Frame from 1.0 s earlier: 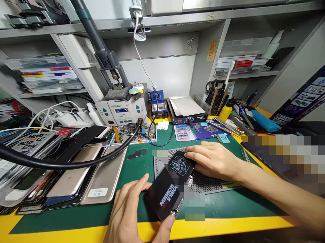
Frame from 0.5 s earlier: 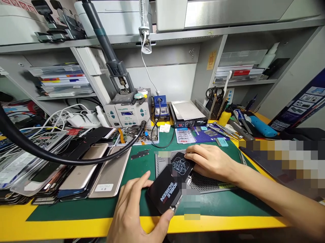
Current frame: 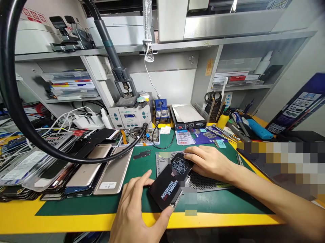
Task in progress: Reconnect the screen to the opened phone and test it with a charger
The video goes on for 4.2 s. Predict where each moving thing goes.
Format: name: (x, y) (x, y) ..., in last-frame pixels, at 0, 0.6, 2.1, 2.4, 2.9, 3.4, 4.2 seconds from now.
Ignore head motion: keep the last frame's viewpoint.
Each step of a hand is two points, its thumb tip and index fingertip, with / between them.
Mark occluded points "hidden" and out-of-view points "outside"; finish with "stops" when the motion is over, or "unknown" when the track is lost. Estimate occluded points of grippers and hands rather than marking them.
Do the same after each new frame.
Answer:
left hand: (164, 201)/(151, 173) (163, 202)/(150, 173) (158, 222)/(155, 198) (175, 222)/(163, 181) (152, 225)/(152, 197) (170, 222)/(160, 183) (173, 223)/(165, 183)

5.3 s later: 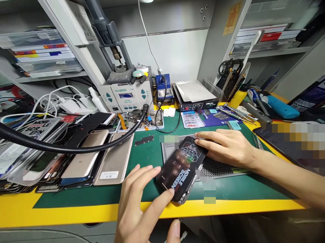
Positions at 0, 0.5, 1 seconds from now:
left hand: (165, 210)/(175, 193) (169, 212)/(175, 193) (172, 202)/(172, 178)

